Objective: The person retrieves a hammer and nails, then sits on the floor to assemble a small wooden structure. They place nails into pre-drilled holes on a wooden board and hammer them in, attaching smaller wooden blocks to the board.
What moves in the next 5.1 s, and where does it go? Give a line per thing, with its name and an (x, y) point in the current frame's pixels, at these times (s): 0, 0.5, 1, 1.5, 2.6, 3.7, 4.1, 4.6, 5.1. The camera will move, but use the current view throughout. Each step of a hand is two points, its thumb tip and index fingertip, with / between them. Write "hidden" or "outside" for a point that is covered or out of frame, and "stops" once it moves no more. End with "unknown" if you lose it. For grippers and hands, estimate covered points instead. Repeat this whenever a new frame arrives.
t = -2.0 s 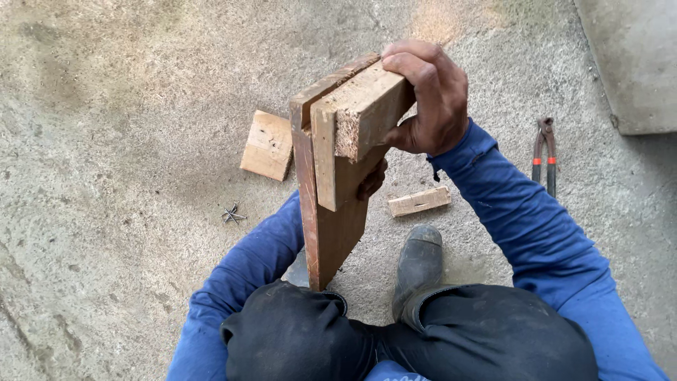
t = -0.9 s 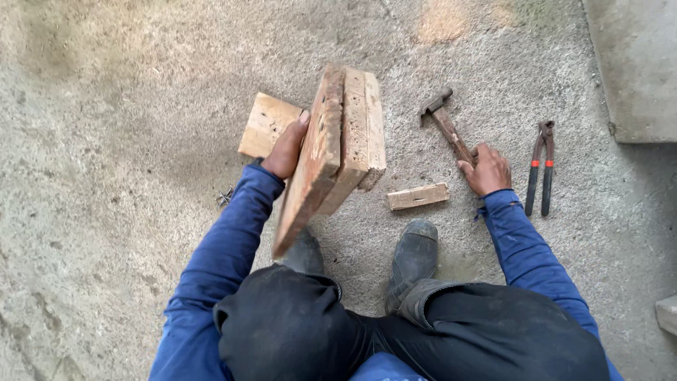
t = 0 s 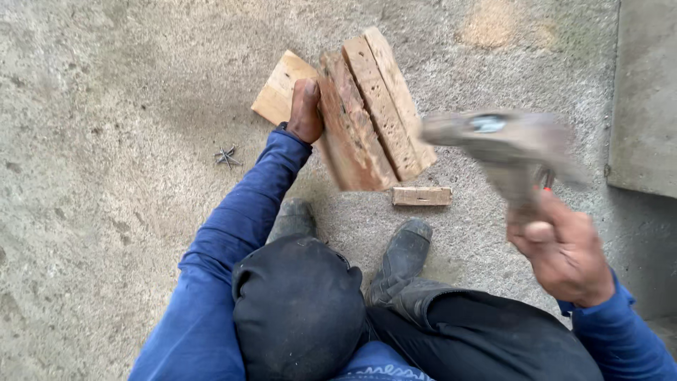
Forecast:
nailed wooden board assembly: (358, 125) (349, 134) (353, 130) (361, 149) (346, 221) (347, 203) (339, 202) (335, 202) (341, 202)
claw hammer: (513, 175) (434, 181) (630, 139) (525, 122) (395, 115) (395, 115) (395, 115) (421, 113) (495, 181)
small wooden block: (402, 97) (376, 102) (336, 100) (334, 121) (281, 164) (440, 36) (472, 136) (483, 143) (483, 143)
left hand: (309, 72)/(323, 82) (341, 151)/(336, 74) (355, 160)/(304, 115) (357, 173)/(311, 121) (338, 194)/(322, 166) (328, 197)/(313, 173) (317, 193)/(307, 173) (316, 191)/(310, 171) (324, 186)/(315, 164)
right hand: (525, 222)/(502, 219) (477, 225)/(474, 225) (555, 203)/(538, 200) (537, 195)/(522, 200) (324, 201)/(358, 179) (389, 124)/(407, 103) (463, 142)/(489, 143) (427, 146)/(436, 145) (532, 219)/(503, 239)

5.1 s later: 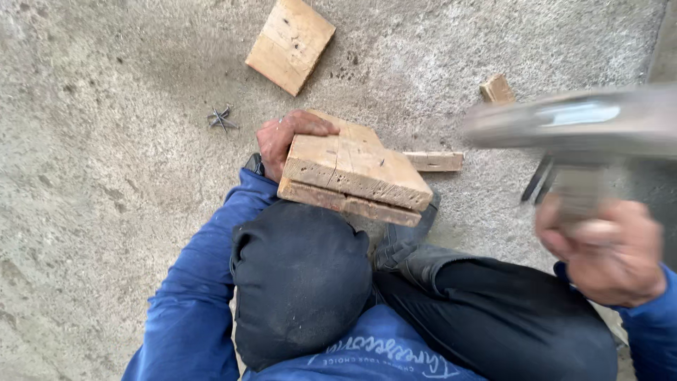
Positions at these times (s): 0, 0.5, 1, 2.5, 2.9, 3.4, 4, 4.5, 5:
nailed wooden board assembly: (351, 171) (350, 175) (351, 183) (365, 114) (388, 93) (327, 50) (293, 41) (430, 7) (433, 34)
claw hammer: (580, 180) (493, 153) (461, 160) (559, 108) hidden (575, 139) hidden (591, 54) (398, 66)
left hand: (332, 153)/(321, 129) (331, 154)/(320, 132) (331, 156)/(321, 133) (348, 139)/(315, 66) (344, 103)/(353, 33) (272, 39)/outside (247, 77)/(234, 25) (376, 25)/(366, 7) (383, 12)/(359, 2)
right hand: (566, 196)/(528, 215) (522, 196)/(517, 220) (510, 205)/(515, 220) (549, 162)/(517, 185) (517, 166)/(483, 178) (435, 169)/(428, 173) (451, 129)/(436, 141) (495, 119)/(478, 136) (441, 135)/(450, 137)

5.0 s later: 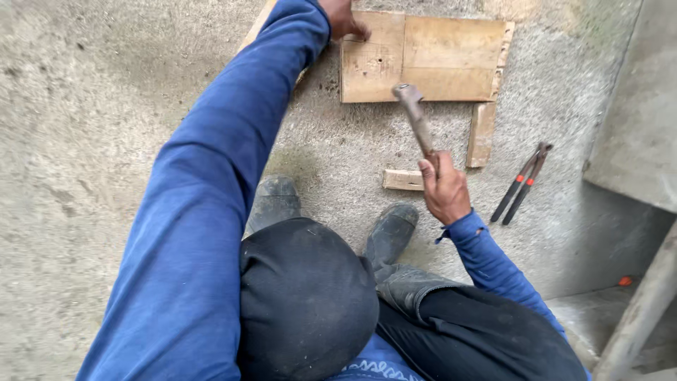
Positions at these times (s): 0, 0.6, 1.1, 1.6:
claw hammer: (421, 129) (442, 103) (407, 111) (420, 115)
left hand: (374, 30)/(351, 15) (388, 37)/(359, 35) (386, 42)/(360, 24) (376, 38)/(347, 15)
right hand: (424, 158)/(431, 160) (431, 144)/(431, 139) (416, 140)/(422, 139) (409, 139)/(415, 134)

